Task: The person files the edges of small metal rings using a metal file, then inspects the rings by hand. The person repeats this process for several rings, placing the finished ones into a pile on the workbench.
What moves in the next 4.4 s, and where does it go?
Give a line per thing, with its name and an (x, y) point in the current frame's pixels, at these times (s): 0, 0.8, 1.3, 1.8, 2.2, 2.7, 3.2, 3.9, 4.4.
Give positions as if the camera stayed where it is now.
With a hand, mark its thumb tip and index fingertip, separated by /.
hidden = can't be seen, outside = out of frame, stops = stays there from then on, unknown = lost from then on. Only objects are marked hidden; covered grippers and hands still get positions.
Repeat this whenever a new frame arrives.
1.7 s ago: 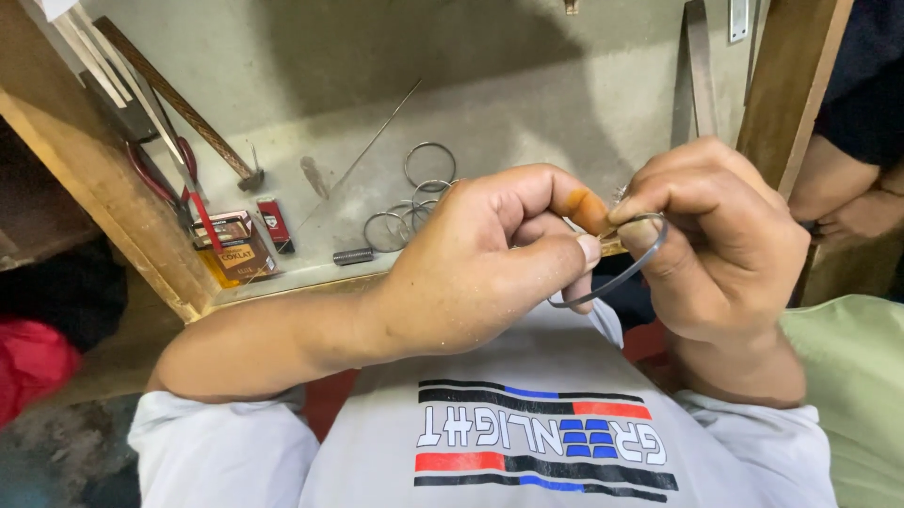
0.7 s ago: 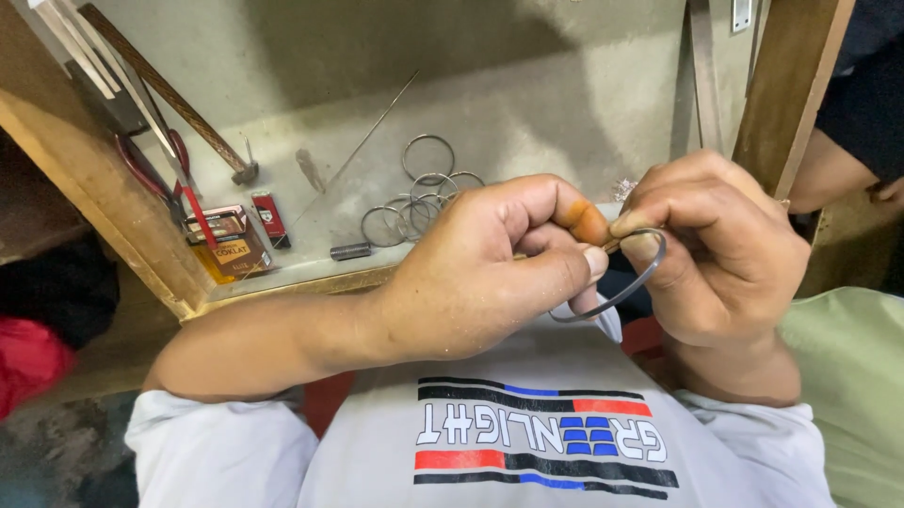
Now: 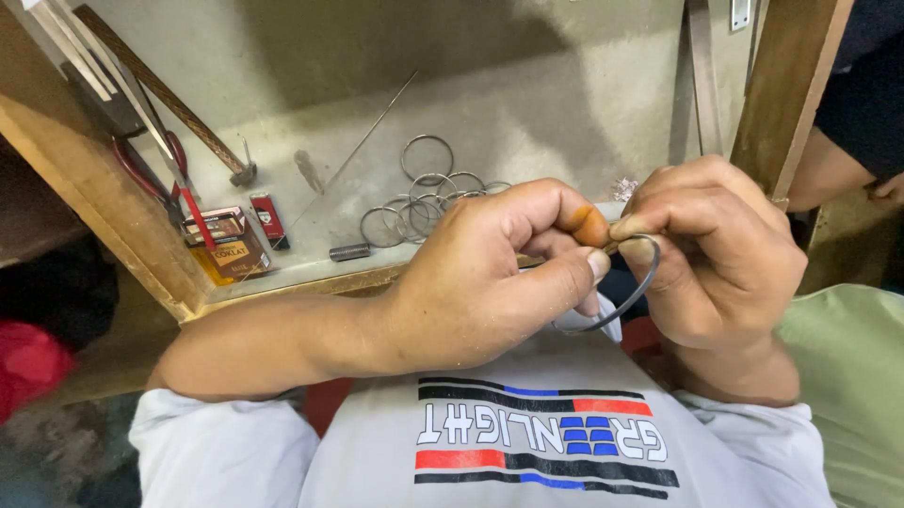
open metal bangle ring: (602, 284) (602, 228) (591, 260) (592, 260) (594, 258) (593, 258) (595, 256) (592, 249) (593, 245)
left hand: (601, 261)/(600, 254) (552, 211)/(578, 188) (573, 286)/(579, 289) (574, 282)/(581, 287) (577, 281)/(589, 282) (578, 285)/(587, 282) (581, 280)/(596, 277) (578, 277)/(595, 270) (576, 274)/(595, 266)
right hand: (640, 248)/(625, 226) (624, 242)/(629, 232) (627, 293)/(631, 264) (626, 287)/(636, 268) (633, 286)/(641, 267) (639, 292)/(637, 267) (638, 280)/(639, 259) (629, 271)/(630, 254) (630, 272)/(634, 253)

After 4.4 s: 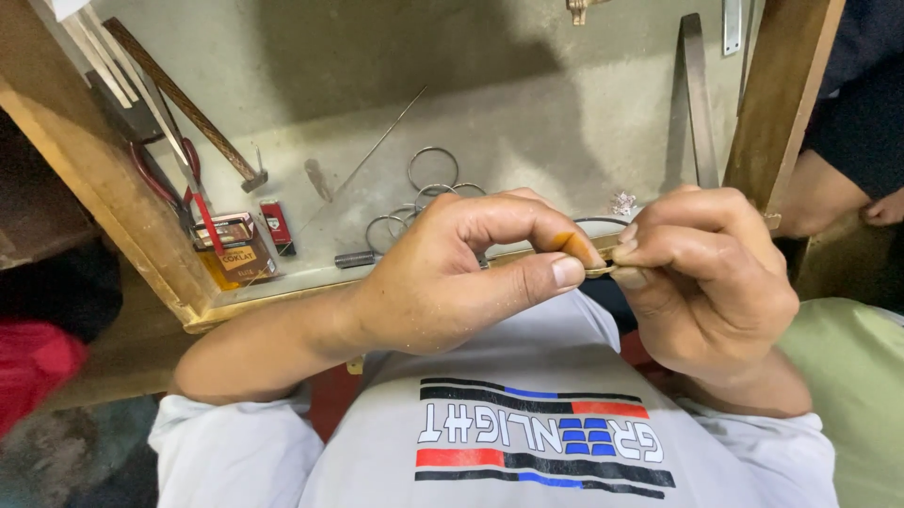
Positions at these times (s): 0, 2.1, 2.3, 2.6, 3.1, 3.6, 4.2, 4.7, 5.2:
right hand: (626, 271)/(629, 254) (753, 204)/(784, 142) (746, 234)/(788, 148) (738, 290)/(810, 209) (726, 315)/(785, 236) (726, 313)/(764, 227) (725, 311)/(770, 224) (717, 301)/(753, 218) (721, 310)/(759, 230)

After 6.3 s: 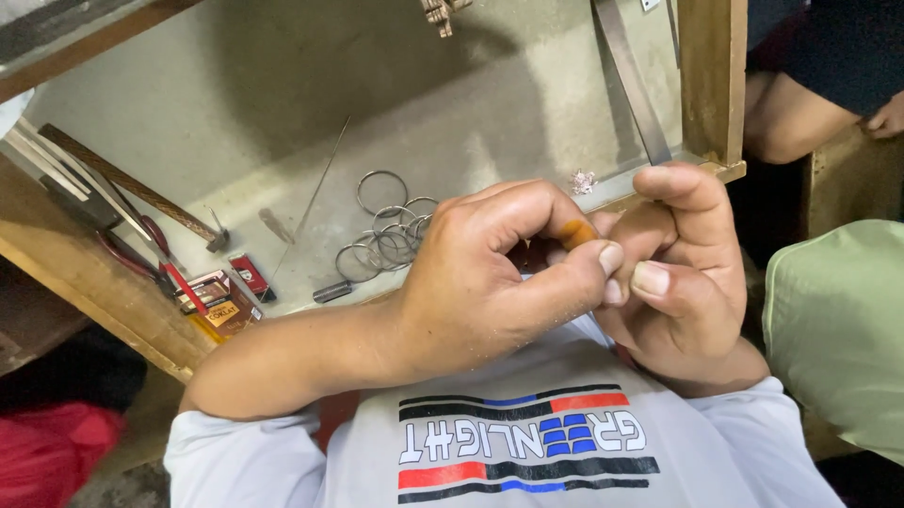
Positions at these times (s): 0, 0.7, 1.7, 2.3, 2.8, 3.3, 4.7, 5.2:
open metal bangle ring: hidden hidden hidden hidden hidden hidden (487, 115) (449, 32)
large flat metal file with dark handle: (638, 103) (638, 103) (638, 103) (638, 103) (638, 103) (649, 117) outside outside
left hand: (605, 252)/(576, 271) (508, 185)/(513, 233) (477, 164)/(468, 241) (473, 191)/(459, 218) unknown
right hand: (648, 276)/(649, 182) (700, 230)/(689, 125) (759, 191)/(719, 216) (646, 186)/(663, 182) (645, 207)/(677, 156) (676, 222)/(681, 181) (516, 108)/(531, 94) (477, 11)/(493, 10)

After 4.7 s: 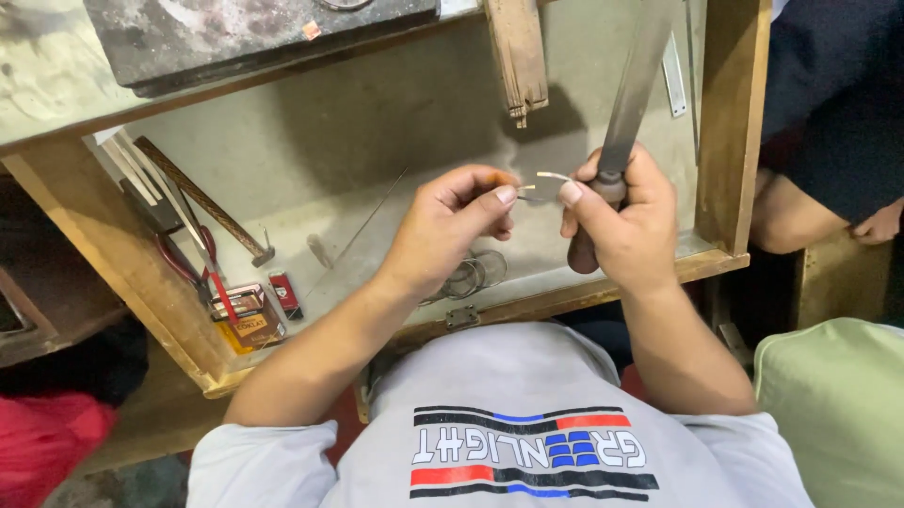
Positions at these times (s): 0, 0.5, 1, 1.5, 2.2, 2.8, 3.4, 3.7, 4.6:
open metal bangle ring: (541, 188) (525, 122) (522, 110) (521, 108) (520, 100) (521, 100) (520, 103) (520, 102) (561, 197)
large flat metal file with dark handle: (626, 113) (593, 67) (537, 106) (534, 115) (529, 84) (530, 100) (531, 115) (529, 101) (684, 161)
left hand: (510, 190)/(513, 186) (502, 132)/(502, 135) (503, 127)/(501, 127) (504, 124)/(501, 127) (502, 119)/(499, 125) (503, 119)/(500, 125) (503, 118)/(499, 126) (502, 119)/(499, 129) (518, 182)/(525, 184)
right hand: (567, 187)/(582, 177) (549, 108)/(561, 109) (527, 215)/(542, 186) (530, 234)/(551, 187) (538, 183)/(551, 135) (538, 194)/(550, 148) (538, 210)/(549, 165) (539, 200)/(550, 154) (609, 242)/(631, 193)

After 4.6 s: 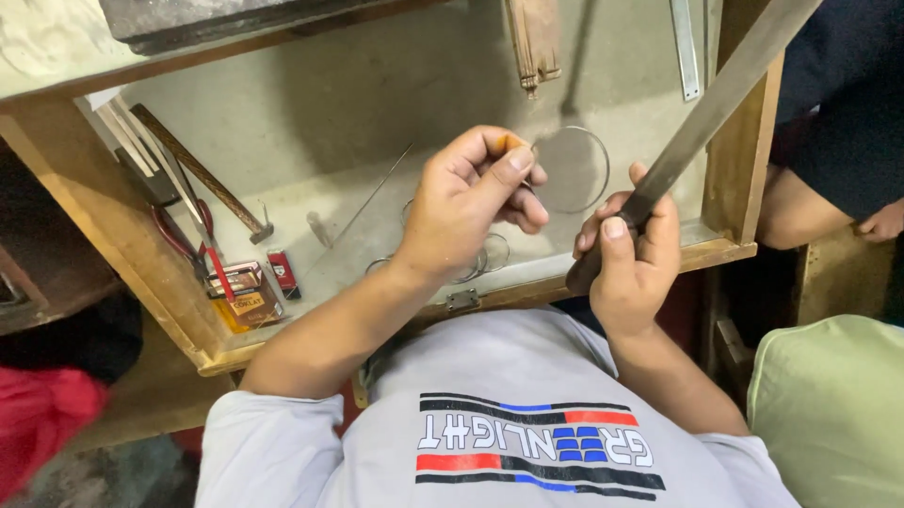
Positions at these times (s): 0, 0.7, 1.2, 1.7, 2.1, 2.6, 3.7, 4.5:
open metal bangle ring: (568, 169) (579, 228) (531, 179) (561, 218) (597, 268) (553, 240) (535, 84) (536, 76)
large flat metal file with dark handle: (699, 127) (699, 150) outside (860, 282) (791, 237) (685, 123) (556, 98) (551, 120)
left hand: (524, 152)/(531, 156) (555, 207)/(565, 211) (554, 183)/(564, 152) (580, 205)/(570, 175) (592, 234)/(600, 196) (572, 214)/(569, 201) (523, 94)/(518, 98) (525, 89)/(513, 101)
right hand: (615, 220)/(639, 171) (627, 238)/(639, 191) outside unknown

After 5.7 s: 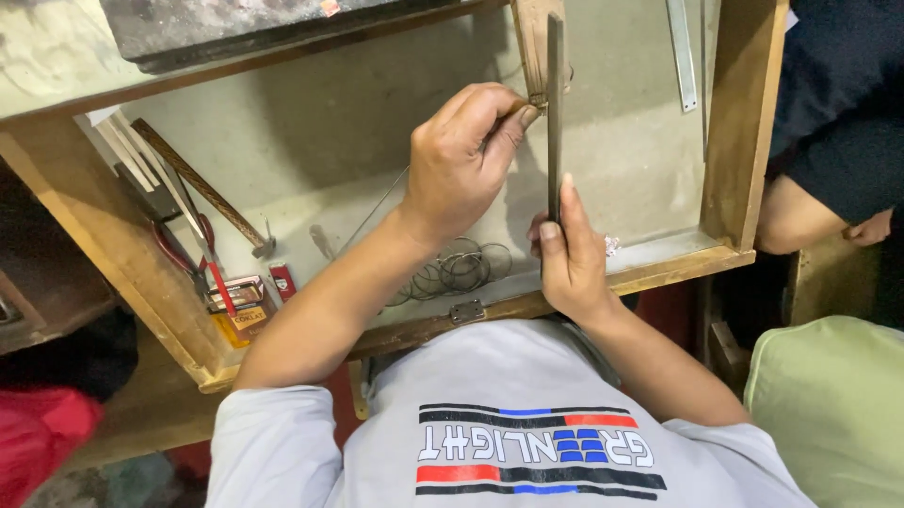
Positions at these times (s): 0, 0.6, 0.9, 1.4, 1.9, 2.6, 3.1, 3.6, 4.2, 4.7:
open metal bangle ring: (537, 99) (551, 177) (551, 212) (580, 228) (540, 113) (536, 101) (534, 102) (535, 101) (559, 189) (566, 243)
large flat metal file with dark handle: (554, 148) (700, 138) (691, 139) (728, 158) (615, 66) (552, 125) (551, 124) (550, 107) (732, 155) (664, 142)
left hand: (529, 112)/(518, 118) (512, 159)/(518, 158) (528, 197)/(539, 202) (546, 207)/(548, 215) (518, 117)/(515, 121) (523, 110)/(515, 119) (520, 111)/(509, 128) (523, 111)/(511, 128) (533, 195)/(538, 199) (543, 257)/(553, 239)
right hand: (551, 228)/(573, 181) (619, 216)/(625, 184) (611, 215)/(619, 184) (641, 240)/(644, 200) (572, 91)/(589, 76) (536, 213)/(543, 175) (536, 211)/(540, 173) (536, 195)/(542, 156) (630, 218)/(643, 203) (595, 254)/(598, 241)

